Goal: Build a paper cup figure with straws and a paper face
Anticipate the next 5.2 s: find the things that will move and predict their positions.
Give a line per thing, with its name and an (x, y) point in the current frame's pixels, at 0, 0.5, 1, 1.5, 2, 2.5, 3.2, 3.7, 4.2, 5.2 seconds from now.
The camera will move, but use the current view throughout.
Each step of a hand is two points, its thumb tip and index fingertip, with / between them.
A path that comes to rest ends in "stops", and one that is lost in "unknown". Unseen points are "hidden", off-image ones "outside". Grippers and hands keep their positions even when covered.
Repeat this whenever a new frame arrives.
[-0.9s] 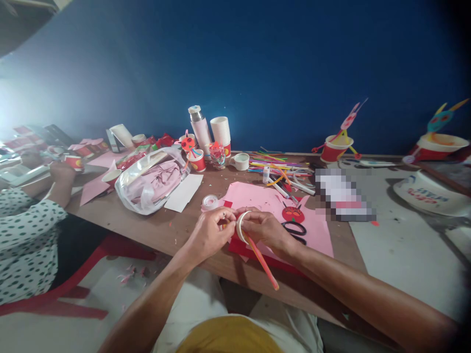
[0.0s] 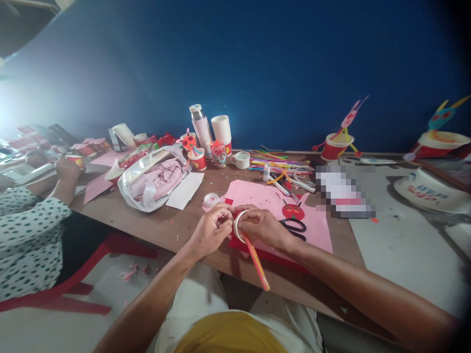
red paper cup: (235, 229) (237, 227) (236, 226) (238, 228) (236, 227) (237, 228) (244, 238) (246, 243) (239, 235) (235, 215)
bundle of orange, yellow and pink straws: (257, 263) (258, 261) (262, 258) (263, 257) (263, 256) (264, 242) (272, 240) (279, 239) (221, 224) (246, 219)
left hand: (230, 223)/(233, 224) (232, 224)/(237, 223) (231, 222)/(236, 222) (236, 222)/(240, 222) (235, 220)/(237, 219) (238, 219)/(239, 212) (239, 220)/(242, 218) (239, 221)/(241, 225) (230, 227)/(235, 218) (242, 223)/(238, 206)
right hand: (238, 225)/(236, 230) (240, 223)/(238, 229) (241, 222)/(237, 225) (238, 223)/(237, 227) (239, 220)/(238, 227) (240, 219)/(235, 219) (249, 217)/(242, 215) (249, 220)/(240, 216) (250, 219)/(238, 211) (241, 221)/(247, 207)

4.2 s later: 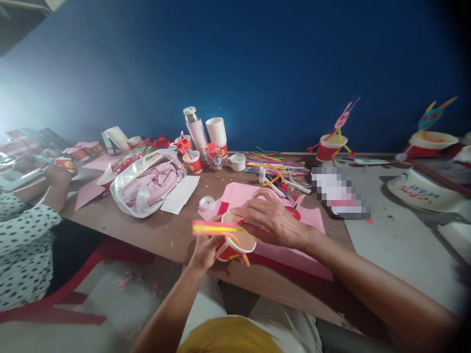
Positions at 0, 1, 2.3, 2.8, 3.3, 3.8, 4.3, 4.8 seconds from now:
red paper cup: (234, 240) (231, 220) (237, 218) (239, 220) (238, 221) (236, 225) (240, 229) (241, 228)
bundle of orange, yellow and pink straws: (216, 229) (241, 224) (262, 215) (258, 218) (266, 208) (274, 210) (274, 213) (277, 210)
left hand: (225, 232)/(231, 223) (238, 227)/(234, 210) (234, 231)/(229, 209) (239, 233)/(232, 212) (245, 237)/(238, 211) (245, 237)/(239, 215) (231, 228)/(240, 216) (235, 226)/(240, 215)
right hand: (245, 224)/(233, 216) (237, 226)/(243, 211) (241, 216)/(244, 221) (242, 219)/(240, 222) (245, 216)/(244, 220) (244, 220)/(242, 223) stops

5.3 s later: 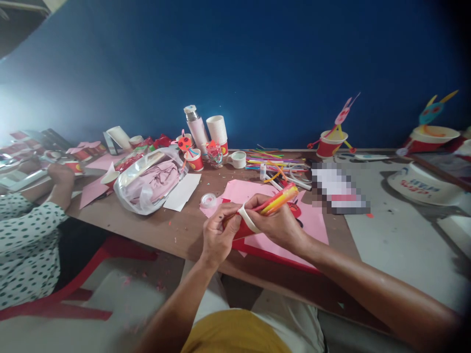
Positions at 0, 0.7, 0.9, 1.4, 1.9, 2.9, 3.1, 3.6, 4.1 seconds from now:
red paper cup: (244, 223) (241, 226) (244, 227) (243, 227) (245, 230) (249, 231) (248, 231) (242, 234) (245, 236)
bundle of orange, yellow and pink straws: (277, 201) (277, 211) (277, 210) (278, 204) (279, 211) (280, 198) (279, 202) (284, 219) (284, 216)
left hand: (239, 218)/(243, 211) (235, 215)/(236, 209) (238, 216)/(238, 211) (238, 217)/(240, 213) (241, 217)/(241, 213) (241, 223)/(240, 218) (243, 223)/(242, 220) (233, 218)/(240, 216) (235, 220)/(238, 216)

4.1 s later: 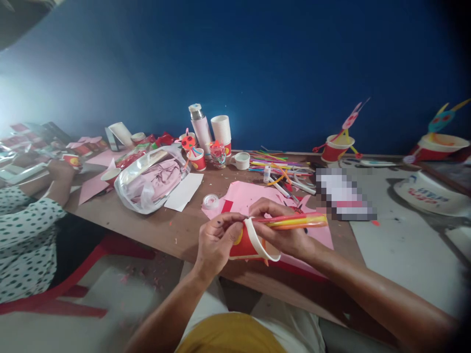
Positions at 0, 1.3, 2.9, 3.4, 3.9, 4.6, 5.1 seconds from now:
red paper cup: (252, 241) (251, 231) (214, 185) (204, 186) (208, 188) stops
bundle of orange, yellow and pink straws: (293, 222) (262, 204) (204, 167) (191, 168) (196, 172) (198, 172) (201, 173)
left hand: (242, 224)/(244, 219) (240, 219)/(244, 214) (201, 178)/(205, 176) (190, 182)/(191, 179) (196, 183)/(198, 182) (196, 184)/(198, 180) (200, 183)/(200, 180)
right hand: (251, 222)/(253, 220) (249, 212)/(250, 218) (317, 158)/(312, 160) (318, 153)/(313, 156) (300, 159)/(297, 160) (318, 156)/(314, 157) (298, 173)/(298, 177)

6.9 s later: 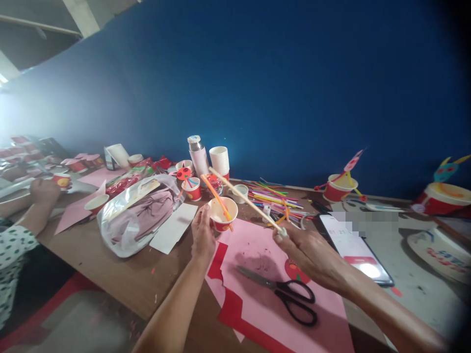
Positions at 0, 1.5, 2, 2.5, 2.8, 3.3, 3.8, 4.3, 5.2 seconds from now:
red paper cup: (222, 214) (227, 215) (255, 236) (254, 237) (254, 238) (249, 238) (232, 220) (208, 212) (258, 240)
bundle of orange, yellow and pink straws: (216, 196) (221, 199) (252, 216) (264, 221) (256, 223) (259, 222) (228, 200) (197, 194) (262, 219)
wooden skewer: (247, 200) (244, 225) (240, 218) (237, 217) (235, 213) (240, 218) (238, 222) (251, 255) (265, 273)
left hand: (208, 205)/(214, 205) (215, 213)/(216, 203) (249, 237)/(243, 223) (259, 248)/(253, 228) (254, 247)/(247, 227) (247, 235)/(245, 224) (220, 214)/(221, 209) (194, 203)/(197, 198) (256, 243)/(250, 227)
right hand: (277, 236)/(280, 244) (267, 239)/(269, 250) (262, 240)/(266, 238) (264, 231)/(266, 257) (263, 232)/(264, 259) (262, 237)/(263, 247) (261, 238)/(263, 262) (286, 257)/(298, 269) (263, 236)/(269, 227)

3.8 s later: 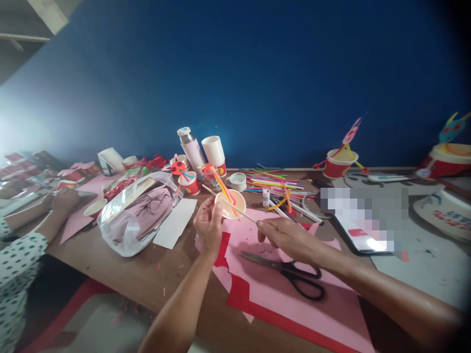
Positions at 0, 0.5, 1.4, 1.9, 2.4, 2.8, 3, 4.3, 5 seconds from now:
red paper cup: (229, 207) (204, 202) (257, 223) (259, 225) (259, 227) (257, 224) (258, 225) (261, 228) (258, 228)
bundle of orange, yellow and pink straws: (223, 187) (191, 185) (260, 202) (272, 208) (278, 215) (280, 221) (280, 223) (276, 219) (274, 223)
wooden skewer: (234, 207) (251, 238) (267, 254) stops
left hand: (216, 201)/(217, 197) (188, 195)/(192, 189) (256, 226)/(248, 211) (253, 219)/(252, 211) (252, 219)/(251, 213) (245, 216)/(246, 210) (246, 216)/(247, 210) (253, 218)/(256, 212) (256, 220)/(257, 214)
right hand: (259, 220)/(264, 244) (287, 237)/(300, 247) (261, 218)/(268, 209) (272, 220)/(270, 217) (274, 225)/(267, 229) (274, 225)/(259, 219) (275, 223)/(261, 225) (271, 220)/(266, 221) (269, 221)/(263, 219)

